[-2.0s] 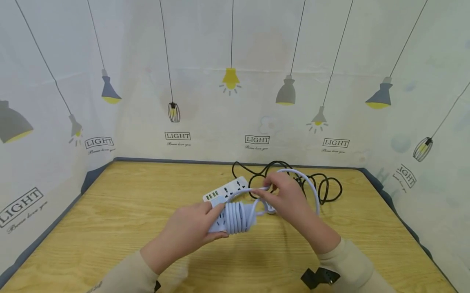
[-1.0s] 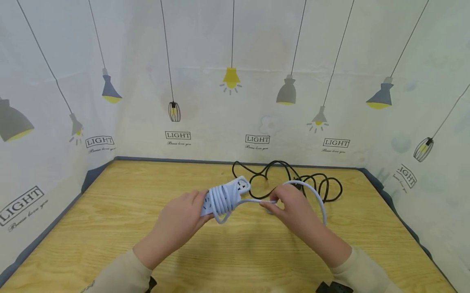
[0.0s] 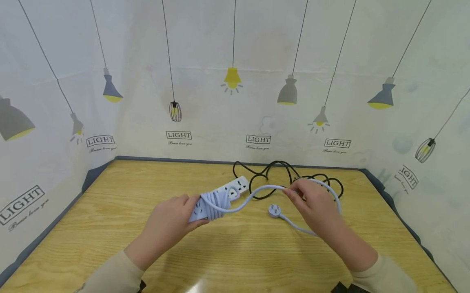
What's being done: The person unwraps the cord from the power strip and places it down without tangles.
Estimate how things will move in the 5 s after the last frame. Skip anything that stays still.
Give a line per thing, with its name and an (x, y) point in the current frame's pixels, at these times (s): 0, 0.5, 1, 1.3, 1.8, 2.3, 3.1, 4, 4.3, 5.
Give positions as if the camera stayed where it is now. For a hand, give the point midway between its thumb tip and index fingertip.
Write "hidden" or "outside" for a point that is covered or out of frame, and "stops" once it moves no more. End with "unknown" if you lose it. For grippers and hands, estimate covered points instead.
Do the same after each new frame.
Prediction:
light blue power strip with cord: (198, 209) (199, 217) (198, 219) (189, 212) (189, 207) (195, 204) (211, 193) (219, 187) stops
left hand: (204, 208) (205, 214) (204, 213) (197, 207) (197, 203) (204, 199) (217, 189) (224, 184) (226, 184) (228, 185)
right hand: (285, 191) (296, 182) (303, 182) (304, 188) (286, 203) (281, 208) (273, 200) (242, 197) (240, 196) (240, 202)

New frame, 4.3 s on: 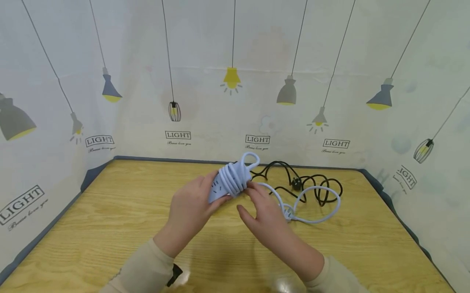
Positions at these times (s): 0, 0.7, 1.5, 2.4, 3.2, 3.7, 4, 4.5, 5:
light blue power strip with cord: (219, 187) (221, 190) (214, 193) (206, 208) (195, 200) (190, 199) (187, 204) (185, 211) (182, 213)
left hand: (225, 184) (227, 185) (225, 190) (218, 206) (207, 197) (202, 199) (201, 208) (199, 215) (196, 218)
right hand: (239, 196) (239, 202) (241, 203) (256, 191) (264, 198) (272, 201) (278, 198) (291, 183) (297, 176)

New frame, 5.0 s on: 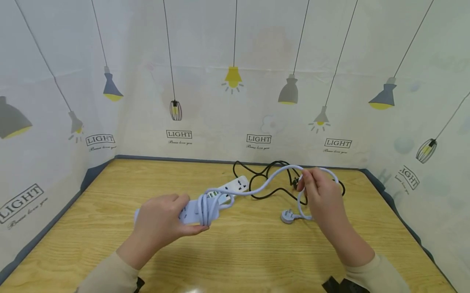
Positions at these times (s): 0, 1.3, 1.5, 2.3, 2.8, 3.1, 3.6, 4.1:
light blue power strip with cord: (183, 212) (174, 201) (174, 202) (187, 193) (197, 186) (204, 183) (210, 181) (215, 180)
left hand: (198, 218) (186, 206) (187, 206) (200, 198) (210, 192) (216, 189) (223, 186) (229, 177)
right hand: (299, 176) (267, 205) (263, 209) (254, 213) (261, 198) (260, 191) (239, 182) (233, 175)

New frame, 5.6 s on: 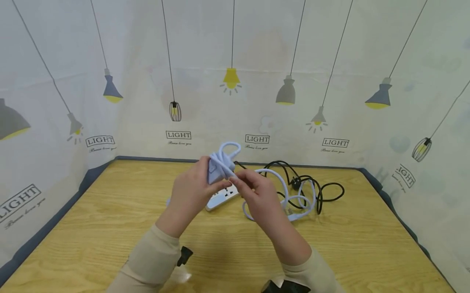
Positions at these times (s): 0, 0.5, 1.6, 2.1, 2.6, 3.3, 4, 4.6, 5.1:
light blue power strip with cord: (208, 179) (205, 187) (199, 200) (191, 197) (184, 194) (178, 201) (174, 209) (167, 213) (151, 209)
left hand: (222, 172) (224, 183) (222, 198) (212, 193) (205, 192) (200, 194) (201, 200) (194, 203) (178, 195)
right hand: (232, 180) (238, 175) (241, 169) (246, 182) (254, 194) (264, 191) (280, 174) (287, 170) (285, 178)

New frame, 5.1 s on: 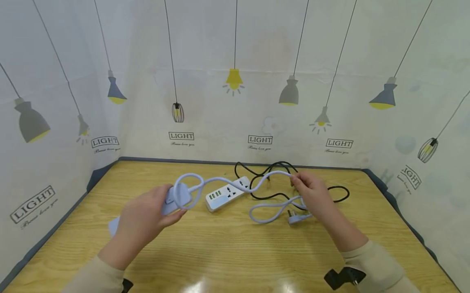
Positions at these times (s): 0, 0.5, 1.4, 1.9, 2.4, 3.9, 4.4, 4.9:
light blue power strip with cord: (154, 210) (146, 209) (158, 204) (173, 198) (185, 197) (193, 201) (194, 205) (192, 211)
left hand: (181, 196) (173, 193) (185, 189) (199, 186) (211, 186) (222, 193) (222, 201) (219, 210)
right hand: (289, 179) (273, 191) (272, 184) (249, 193) (230, 198) (263, 194) (286, 199) (291, 212)

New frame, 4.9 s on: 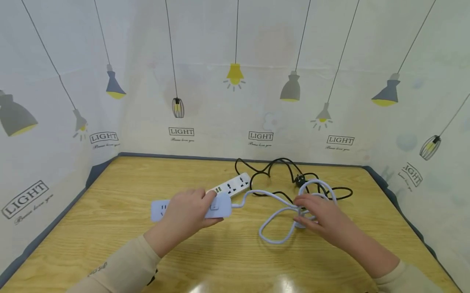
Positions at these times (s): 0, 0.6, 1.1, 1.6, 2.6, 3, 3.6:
light blue power strip with cord: (192, 208) (193, 221) (195, 224) (193, 227) (177, 218) (169, 216) (169, 213)
left hand: (219, 206) (216, 220) (217, 223) (212, 225) (197, 219) (187, 218) (189, 213)
right hand: (291, 208) (296, 220) (294, 216) (290, 214) (269, 216) (260, 216) (262, 218)

